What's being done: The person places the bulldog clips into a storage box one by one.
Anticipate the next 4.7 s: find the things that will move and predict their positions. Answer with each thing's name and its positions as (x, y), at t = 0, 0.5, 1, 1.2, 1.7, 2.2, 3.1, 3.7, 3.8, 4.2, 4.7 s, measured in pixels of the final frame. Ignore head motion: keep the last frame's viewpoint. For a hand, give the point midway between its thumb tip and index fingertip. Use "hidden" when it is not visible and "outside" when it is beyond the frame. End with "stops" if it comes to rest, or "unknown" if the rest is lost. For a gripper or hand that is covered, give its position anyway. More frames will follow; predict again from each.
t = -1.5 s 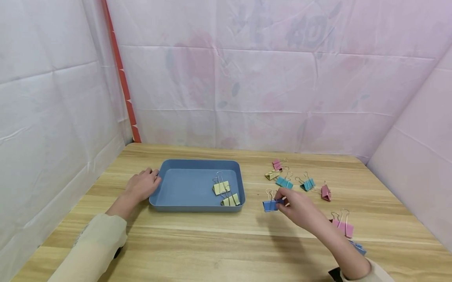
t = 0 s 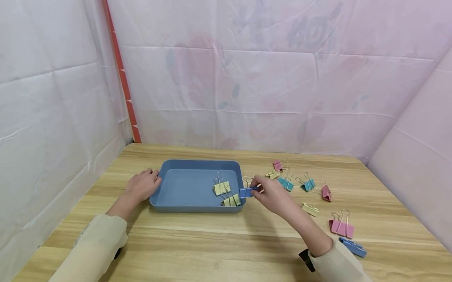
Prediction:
blue binder clip: (246, 193) (239, 185) (235, 179) (234, 179) (233, 181) (233, 187) stops
right hand: (258, 193) (251, 185) (246, 179) (246, 179) (244, 180) (241, 186) (241, 182) (247, 176) (249, 174) (262, 166) unknown

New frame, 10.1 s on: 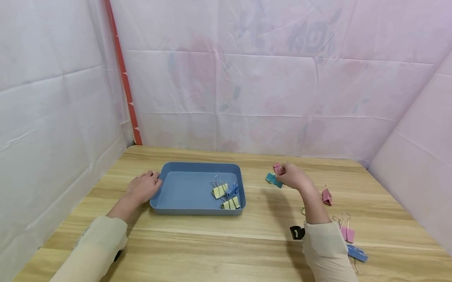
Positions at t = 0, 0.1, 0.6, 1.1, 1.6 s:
teal binder clip: (274, 180) (272, 180) (260, 177) (247, 172) (238, 170)
right hand: (287, 179) (286, 177) (273, 174) (259, 171) (250, 169)

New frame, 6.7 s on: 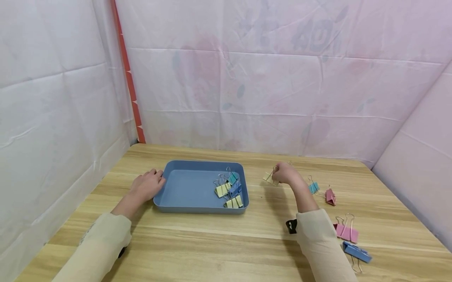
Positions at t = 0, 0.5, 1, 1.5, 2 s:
yellow binder clip: (270, 179) (266, 178) (262, 176) (253, 174) (241, 174)
right hand: (285, 178) (280, 175) (274, 175) (265, 172) (254, 174)

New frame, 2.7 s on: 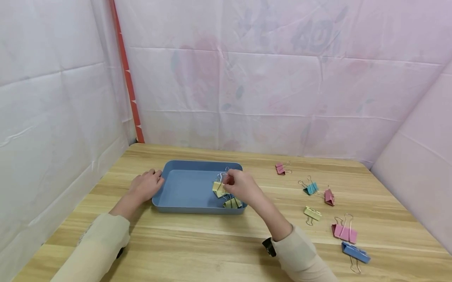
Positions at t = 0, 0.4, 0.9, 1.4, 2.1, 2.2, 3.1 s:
yellow binder clip: (220, 187) (211, 196) (211, 203) stops
right hand: (231, 188) (223, 196) (221, 200) (220, 197) (229, 182) (232, 179) (271, 157)

